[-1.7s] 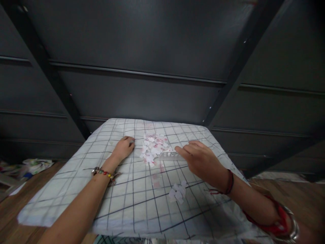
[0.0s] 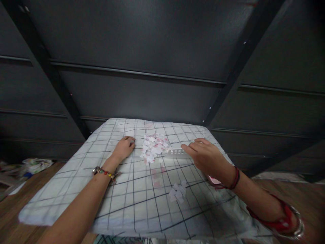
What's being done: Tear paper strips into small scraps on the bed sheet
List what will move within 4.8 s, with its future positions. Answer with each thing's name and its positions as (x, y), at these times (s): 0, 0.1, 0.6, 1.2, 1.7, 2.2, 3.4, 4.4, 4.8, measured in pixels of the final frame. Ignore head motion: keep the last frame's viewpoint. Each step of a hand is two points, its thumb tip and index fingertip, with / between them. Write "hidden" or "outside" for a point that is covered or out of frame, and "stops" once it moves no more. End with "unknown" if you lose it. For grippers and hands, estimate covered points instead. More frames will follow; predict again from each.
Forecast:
clear plastic ruler: (177, 152) (179, 151) (176, 159) (182, 156) (167, 163) (165, 165) (176, 155) (183, 145) (186, 142)
small bunch of white paper scraps: hidden hidden hidden hidden hidden hidden (161, 166) (171, 165) (171, 165)
right hand: (193, 150)/(183, 151) (195, 148)/(184, 148) (196, 157)/(183, 156) (202, 159)/(186, 157) (187, 164)/(176, 168) (182, 160)/(175, 166) (189, 148)/(178, 152) (194, 141)/(184, 143) (198, 138)/(190, 140)

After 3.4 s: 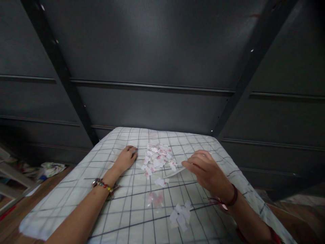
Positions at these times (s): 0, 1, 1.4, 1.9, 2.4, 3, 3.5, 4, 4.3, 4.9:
clear plastic ruler: (177, 171) (187, 159) (190, 156) (191, 160) (192, 160) (187, 160) (188, 156) (188, 161) (186, 157) (183, 161)
small bunch of white paper scraps: (161, 182) (173, 181) stops
right hand: (191, 164)/(180, 168) (199, 155)/(188, 157) (203, 152)/(195, 154) (204, 153)/(196, 156) (206, 155)/(197, 157) (202, 156)/(194, 158) (203, 155)/(194, 155) (204, 157)/(193, 160) (201, 155)/(192, 155) (199, 157)/(188, 159)

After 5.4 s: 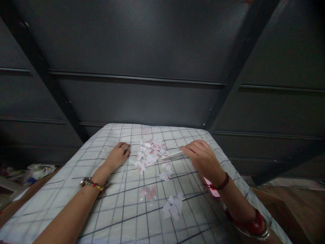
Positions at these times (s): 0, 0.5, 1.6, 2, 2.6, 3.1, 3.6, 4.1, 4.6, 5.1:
clear plastic ruler: (174, 155) (178, 151) (174, 152) (176, 152) (174, 159) (174, 167) (176, 168) (176, 164) (169, 157) (164, 162)
small bunch of white paper scraps: (165, 176) (165, 176) (165, 176) (165, 176) (165, 176) (167, 178) (169, 182) stops
right hand: (189, 149)/(180, 151) (193, 148)/(184, 149) (190, 149)/(179, 150) (190, 148)/(181, 150) (192, 153)/(180, 155) (190, 156)/(180, 162) (191, 155)/(183, 163) (192, 152)/(184, 159) (184, 152)/(174, 156) (180, 157)/(170, 160)

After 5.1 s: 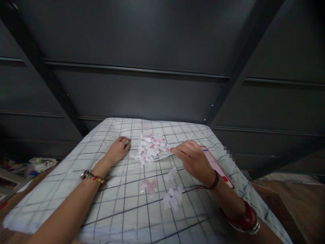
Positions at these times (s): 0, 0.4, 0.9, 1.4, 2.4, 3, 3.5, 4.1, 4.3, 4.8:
clear plastic ruler: (165, 156) (162, 158) (162, 156) (163, 157) (163, 157) (166, 156) (166, 157) (169, 154) (167, 154) (171, 153)
left hand: (130, 144)/(131, 141) (130, 144)/(131, 141) (130, 144)/(131, 141) (130, 144)/(132, 142) (130, 144)/(132, 141) (130, 144)/(132, 141) (132, 140)/(135, 136) (146, 157)/(150, 157) (143, 152)/(147, 154) (138, 145)/(143, 145)
right hand: (181, 150)/(171, 154) (176, 153)/(167, 155) (177, 153)/(167, 154) (182, 152)/(169, 156) (181, 152)/(169, 155) (186, 152)/(173, 155) (186, 153)/(172, 156) (187, 151)/(175, 152) (188, 152)/(173, 153) (187, 148)/(175, 151)

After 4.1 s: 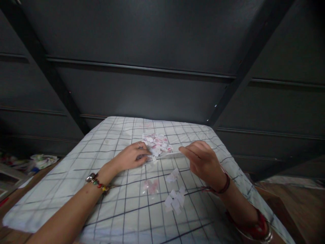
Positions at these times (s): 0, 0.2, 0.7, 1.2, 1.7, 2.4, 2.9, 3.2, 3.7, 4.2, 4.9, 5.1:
clear plastic ruler: (172, 155) (171, 155) (174, 154) (173, 155) (176, 155) (167, 160) (167, 159) (164, 164) (164, 161) (161, 162) (163, 163) (165, 160)
left hand: (148, 157)/(152, 157) (145, 152)/(149, 154) (140, 144)/(145, 144) (134, 140)/(138, 138) (134, 141)/(137, 138) (133, 144)/(130, 140) stops
right hand: (191, 152)/(178, 153) (192, 153)/(176, 154) (192, 149)/(179, 152) (193, 148)/(181, 152) (194, 148)/(183, 151) (183, 152)/(172, 158) (184, 152)/(172, 157) (181, 155)/(170, 160) (177, 156)/(167, 158) (173, 156)/(164, 159) (178, 156)/(169, 160) (181, 153)/(171, 157)

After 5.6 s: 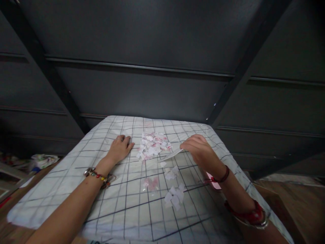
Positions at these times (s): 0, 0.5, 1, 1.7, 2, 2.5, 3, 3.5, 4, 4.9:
clear plastic ruler: (173, 154) (181, 159) (162, 155) (162, 157) (162, 158) (156, 163) (157, 158) (160, 158) (160, 154) (170, 154)
right hand: (190, 146)/(181, 151) (194, 146)/(187, 153) (178, 151)/(168, 154) (178, 152)/(169, 156) (177, 152)/(167, 156) (168, 156)/(163, 159) (170, 153)/(163, 155) (171, 152)/(166, 156) (174, 150)/(166, 153) (186, 147)/(177, 152)

